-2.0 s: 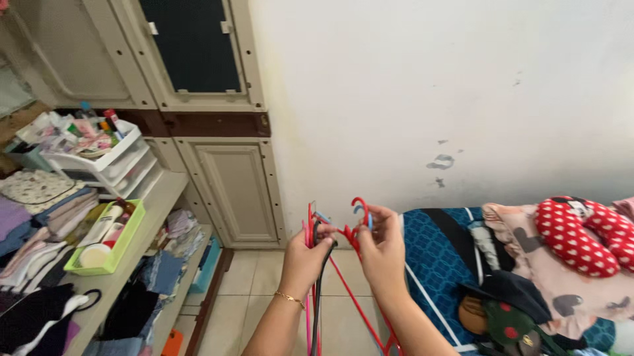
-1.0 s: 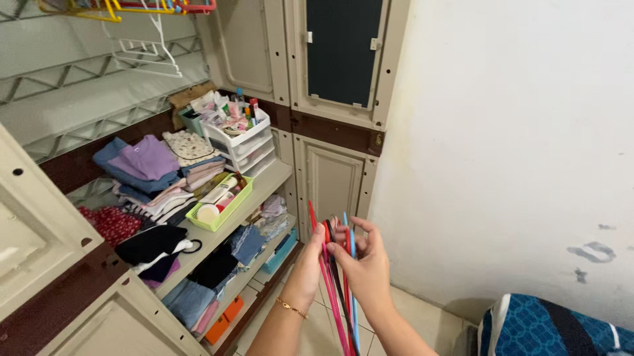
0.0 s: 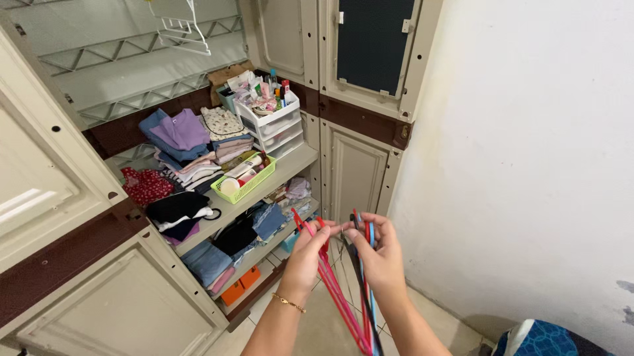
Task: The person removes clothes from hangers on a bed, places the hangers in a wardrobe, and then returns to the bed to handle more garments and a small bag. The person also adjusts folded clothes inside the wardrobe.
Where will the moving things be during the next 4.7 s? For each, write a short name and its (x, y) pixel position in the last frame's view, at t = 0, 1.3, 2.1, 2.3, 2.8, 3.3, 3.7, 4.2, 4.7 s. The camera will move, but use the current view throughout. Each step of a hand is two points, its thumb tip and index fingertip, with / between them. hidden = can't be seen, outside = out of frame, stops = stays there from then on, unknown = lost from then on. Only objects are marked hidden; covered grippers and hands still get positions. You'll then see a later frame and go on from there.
bunch of colorful hangers: (347, 277) (293, 195) (238, 160) (220, 138) (173, 63) outside outside outside outside
left hand: (325, 226)/(335, 222) (284, 170)/(283, 152) (224, 111)/(224, 109) (213, 84)/(216, 84) outside outside outside outside outside
right hand: (352, 232)/(362, 216) (276, 150)/(280, 137) (231, 162)/(231, 134) (228, 142)/(219, 128) (174, 47)/(176, 49) outside outside outside outside

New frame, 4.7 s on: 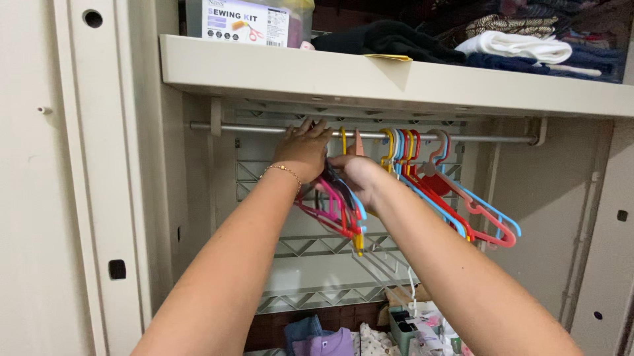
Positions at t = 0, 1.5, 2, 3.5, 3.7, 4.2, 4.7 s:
bunch of colorful hangers: (333, 200) (277, 230) stops
folded purple top and blue denim stack: (325, 343) outside outside (324, 345) outside (325, 345) (324, 344)
left hand: (321, 152)/(330, 129) outside outside outside outside outside outside
right hand: (329, 160)/(331, 150) outside outside outside/(317, 350) outside outside/(318, 350) outside/(316, 350)

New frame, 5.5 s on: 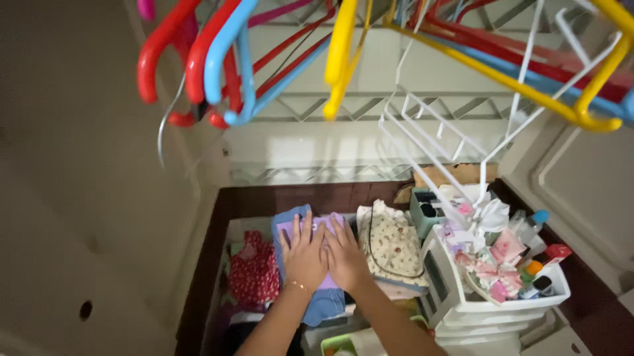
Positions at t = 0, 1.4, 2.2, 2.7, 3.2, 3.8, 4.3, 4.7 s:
folded purple top and blue denim stack: (312, 252) (325, 248) (337, 246) (335, 252) stops
lime green toiletry basket: (362, 344) (362, 344) (362, 344) (362, 344) (362, 344) (362, 344) (362, 344) (374, 351)
left hand: (322, 247)/(320, 223) (311, 248)/(307, 223) (327, 246)/(325, 222) (335, 247)/(330, 222) (335, 249)/(317, 221) (386, 265)/(366, 226) (375, 275)/(358, 242) (356, 346)/(344, 335)
right hand: (329, 248)/(326, 227) (370, 262)/(364, 248) (385, 233)/(394, 226) (385, 235)/(386, 215) (467, 256)/(468, 233) (509, 188)/(508, 180) (495, 201)/(489, 191) (459, 322)/(453, 312)

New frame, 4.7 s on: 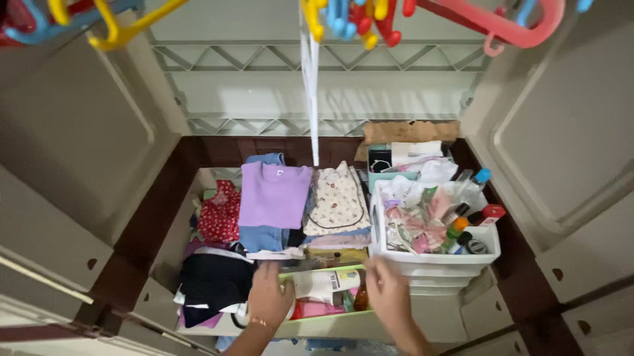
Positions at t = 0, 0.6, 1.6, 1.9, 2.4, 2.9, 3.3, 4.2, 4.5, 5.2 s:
lime green toiletry basket: (325, 294) (312, 289) (317, 288) (315, 300) (377, 314) (396, 313) (326, 300) (317, 280) stops
left hand: (287, 281)/(277, 271) (268, 298)/(269, 276) (268, 298)/(265, 285) (266, 306)/(263, 293) (332, 327)/(323, 311) (338, 316)/(337, 311) (276, 311)/(271, 300) (219, 295)/(207, 267) (221, 281)/(207, 256) (272, 216)/(272, 196)
right hand: (374, 268)/(372, 259) (332, 264)/(323, 249) (354, 310)/(352, 294) (348, 321)/(350, 303) (412, 332)/(417, 310) (416, 328)/(425, 308) (354, 323)/(352, 308) (317, 289)/(312, 275) (258, 268)/(258, 249) (284, 223)/(291, 202)

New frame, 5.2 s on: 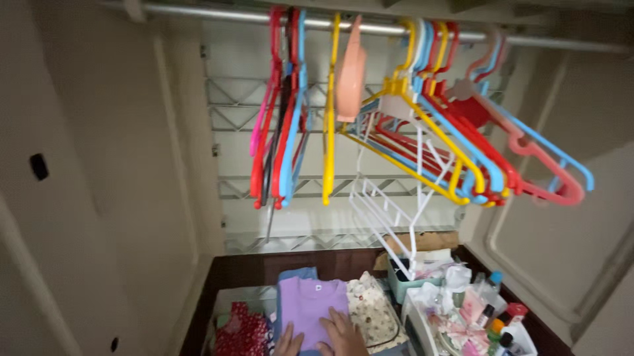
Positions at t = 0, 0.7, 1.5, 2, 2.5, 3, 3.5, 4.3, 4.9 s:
left hand: (307, 338)/(302, 314) outside/(283, 341) outside outside unknown
right hand: (317, 344)/(322, 318) outside/(321, 351) outside outside unknown

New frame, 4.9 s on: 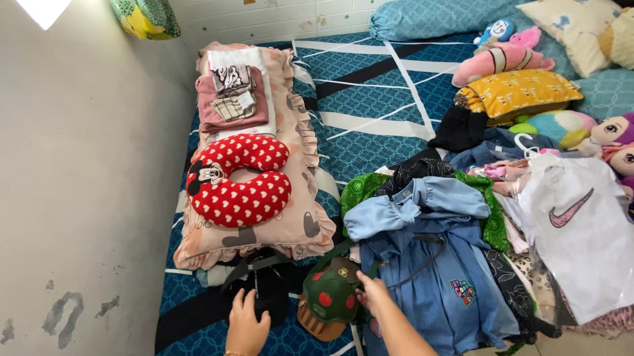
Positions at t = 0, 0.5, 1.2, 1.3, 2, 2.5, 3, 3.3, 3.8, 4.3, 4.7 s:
black cap: (260, 287) (238, 291) stops
green and tan bag with red spots: (330, 297) (326, 304) (301, 298) (301, 298) (301, 310) (303, 317) (309, 279) (310, 302) (304, 311) (305, 305) (301, 302)
small brown leather shoulder bag: hidden (358, 274) (358, 274) (358, 274) (404, 271) (331, 285) (365, 258) (335, 270) (345, 285) (333, 260) (320, 249)
left hand: (266, 310)/(253, 287) (343, 265)/(342, 273) (273, 237)/(296, 232) (265, 240)/(287, 234) (294, 239)/(290, 222) (313, 219)/(309, 210) (300, 200)/(291, 198) (309, 204)/(307, 209) (325, 250)/(326, 246) (308, 219)/(292, 212) (289, 221)/(261, 208)
right hand: (357, 271)/(361, 280) (324, 315)/(323, 302) (425, 249)/(414, 255) (427, 244)/(411, 250) (360, 197)/(348, 182) (384, 176)/(368, 163) (422, 145)/(409, 139) (386, 194)/(378, 176) (459, 104)/(455, 91) (498, 94)/(497, 80) (458, 120)/(455, 112)

